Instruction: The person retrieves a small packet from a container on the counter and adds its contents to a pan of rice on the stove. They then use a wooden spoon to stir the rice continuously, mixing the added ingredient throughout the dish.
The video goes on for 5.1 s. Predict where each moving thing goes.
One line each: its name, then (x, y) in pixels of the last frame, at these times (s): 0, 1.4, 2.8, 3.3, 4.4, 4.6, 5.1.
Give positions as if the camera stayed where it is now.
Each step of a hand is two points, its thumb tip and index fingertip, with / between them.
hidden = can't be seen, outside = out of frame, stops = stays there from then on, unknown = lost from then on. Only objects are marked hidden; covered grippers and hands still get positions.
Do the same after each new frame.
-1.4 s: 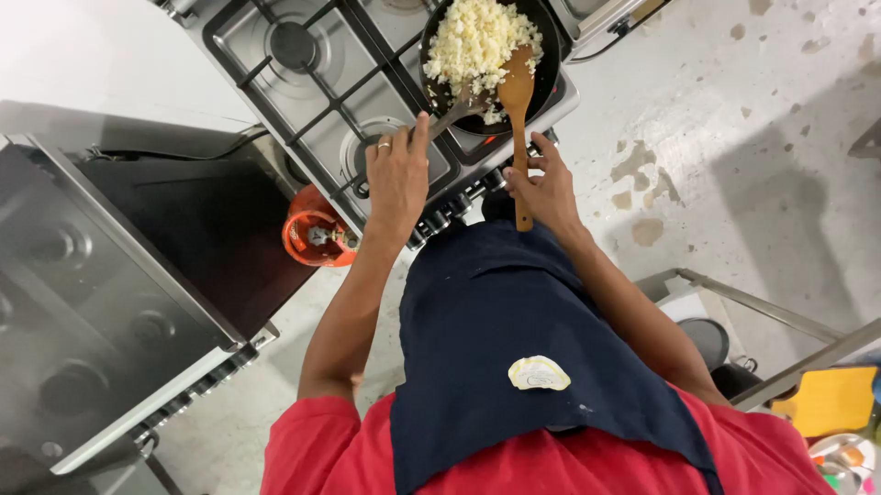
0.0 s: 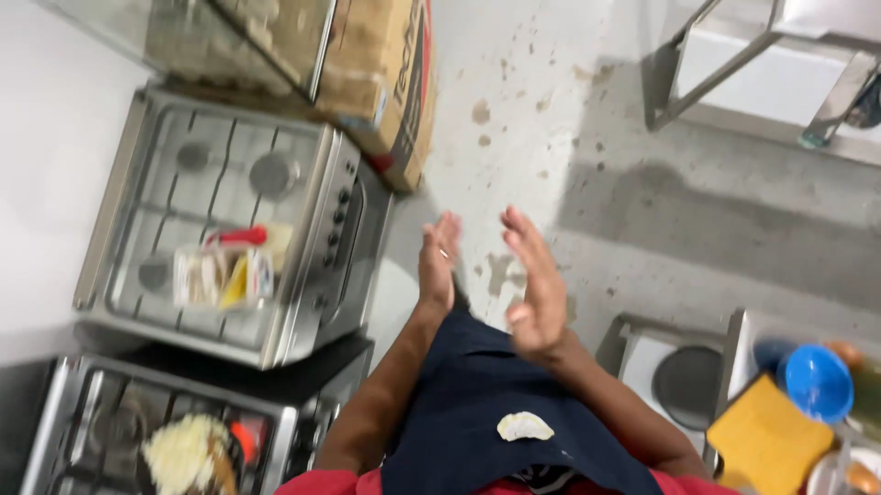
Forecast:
left hand: (426, 228)/(450, 214) outside outside outside outside outside outside
right hand: (519, 302)/(508, 224) outside outside outside outside outside outside

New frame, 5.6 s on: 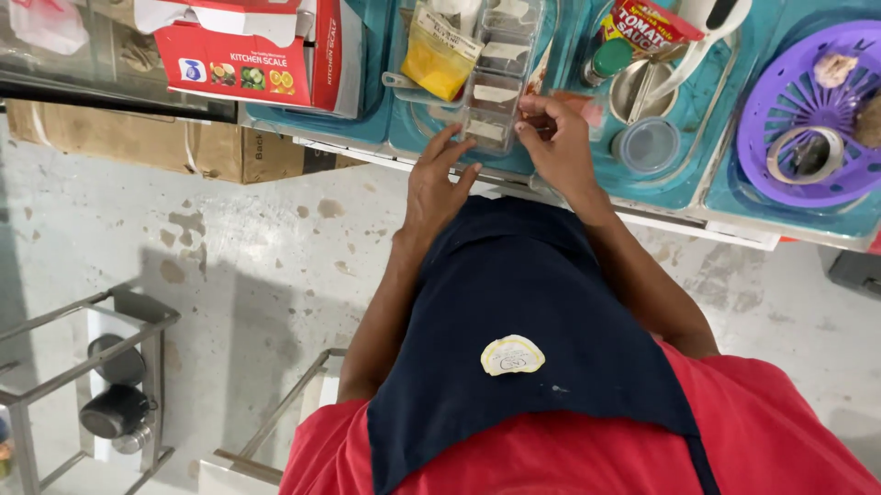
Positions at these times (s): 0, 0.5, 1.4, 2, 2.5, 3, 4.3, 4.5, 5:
clear labelled spice compartment lid: (502, 54) (502, 54) (503, 59) (493, 60) (534, 68) hidden hidden hidden (537, 70)
small clear plastic spice spoon: hidden hidden hidden hidden hidden (501, 64) (487, 66) (495, 60) (504, 41)
left hand: (476, 167)/(472, 140) (473, 155)/(470, 133) (489, 100)/(498, 75) (472, 100)/(468, 73) (487, 60)/(482, 40) (482, 60)/(486, 46) (461, 74)/(469, 54) (462, 74)/(467, 55) (441, 54)/(442, 31)
right hand: (521, 126)/(522, 104) (528, 121)/(527, 98) (522, 79)/(516, 54) (512, 68)/(477, 37) (535, 91)/(545, 58) (540, 72)/(524, 48) (510, 48)/(509, 39) (520, 38)/(526, 27) (549, 11)/(549, 11)

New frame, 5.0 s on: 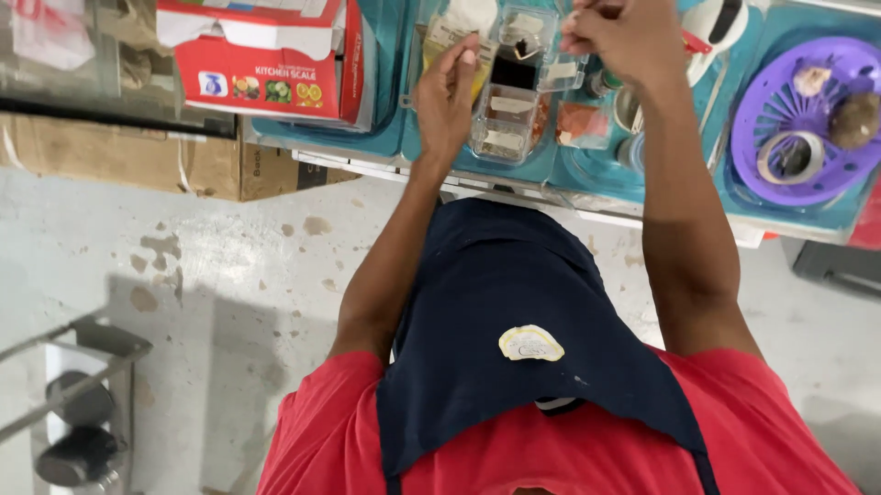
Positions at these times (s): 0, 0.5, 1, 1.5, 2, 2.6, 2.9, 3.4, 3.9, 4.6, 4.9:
small clear plastic spice spoon: (530, 45) (472, 105) (207, 284) outside outside outside outside outside outside outside outside
left hand: (470, 58)/(470, 36) (403, 118)/(442, 96) (186, 302)/(198, 265) outside outside outside outside outside outside outside outside
right hand: (575, 16)/(574, 17) (501, 67)/(499, 60) (197, 251)/(195, 244) outside outside outside unknown

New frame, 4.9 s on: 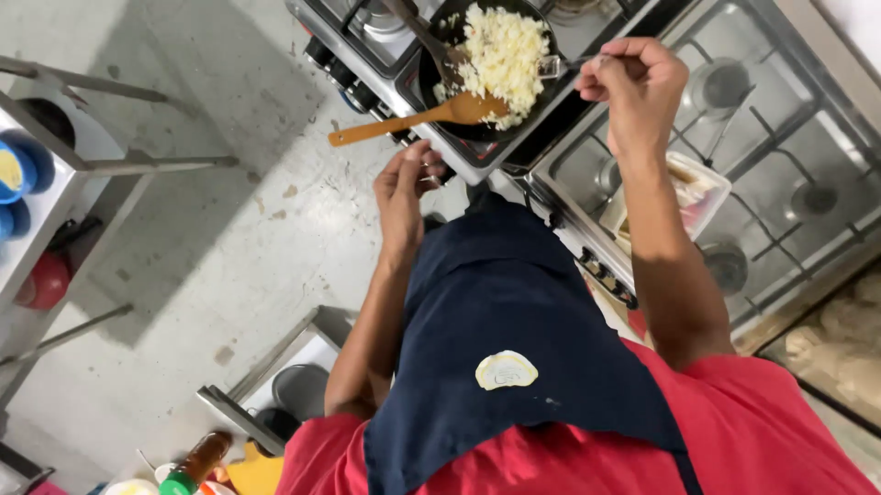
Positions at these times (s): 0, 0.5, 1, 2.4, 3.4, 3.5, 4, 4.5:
small clear plastic spice spoon: (559, 66) (597, 349) outside hidden hidden hidden hidden hidden
left hand: (414, 148)/(429, 140) (563, 292)/(592, 305) outside outside outside outside outside outside
right hand: (610, 49)/(610, 46) (639, 367)/(640, 359) outside outside outside outside outside outside

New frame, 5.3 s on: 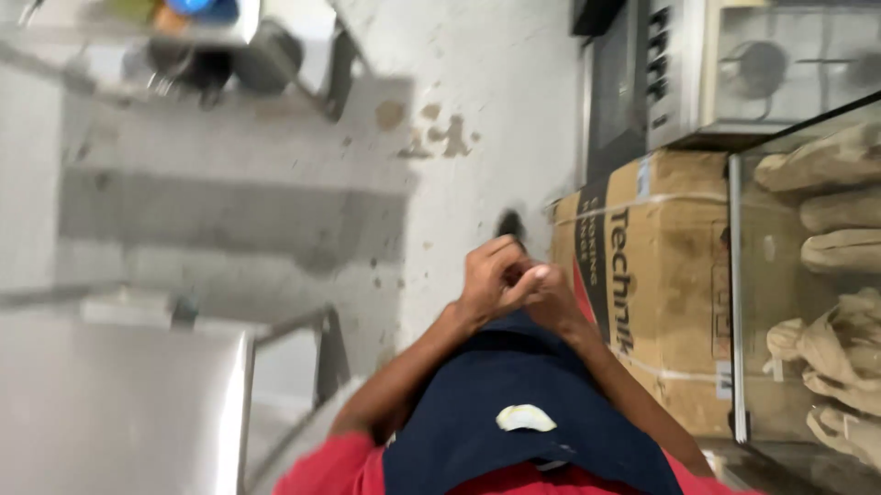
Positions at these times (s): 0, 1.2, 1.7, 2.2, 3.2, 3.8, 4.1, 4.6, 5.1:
left hand: (545, 265)/(521, 269) outside outside outside outside outside outside outside outside
right hand: (514, 275)/(514, 276) outside outside outside outside outside outside outside outside

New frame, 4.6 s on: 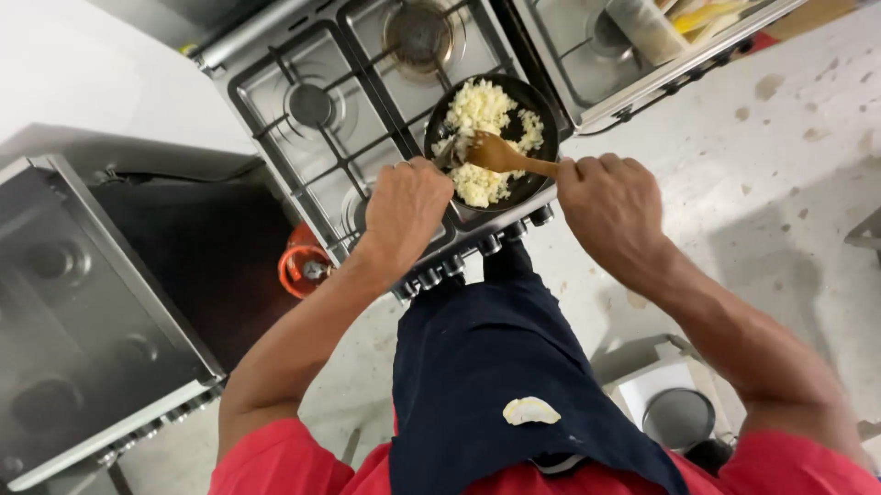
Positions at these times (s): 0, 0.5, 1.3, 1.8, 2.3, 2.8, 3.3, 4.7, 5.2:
wooden spoon: (527, 164) (512, 202) (550, 175) (557, 159) (540, 163) (556, 150) (553, 175) (556, 95) (567, 147)
metal fork: (445, 157) (424, 164) (442, 134) hidden hidden hidden (449, 168) (453, 119) (459, 161)
left hand: (420, 189)/(420, 194) (395, 190)/(398, 192) (422, 165)/(424, 171) (441, 166)/(443, 170) (438, 175)/(440, 181) (433, 184)/(438, 189) (420, 191)/(421, 197) (432, 152)/(433, 158) (437, 195)/(437, 201)
right hand: (577, 179)/(582, 161) (564, 207)/(577, 208) (588, 183)/(598, 188) (589, 165)/(613, 175) (574, 163)/(592, 173) (598, 159)/(613, 167) (593, 174)/(608, 182) (594, 109)/(601, 100) (616, 143)/(635, 151)

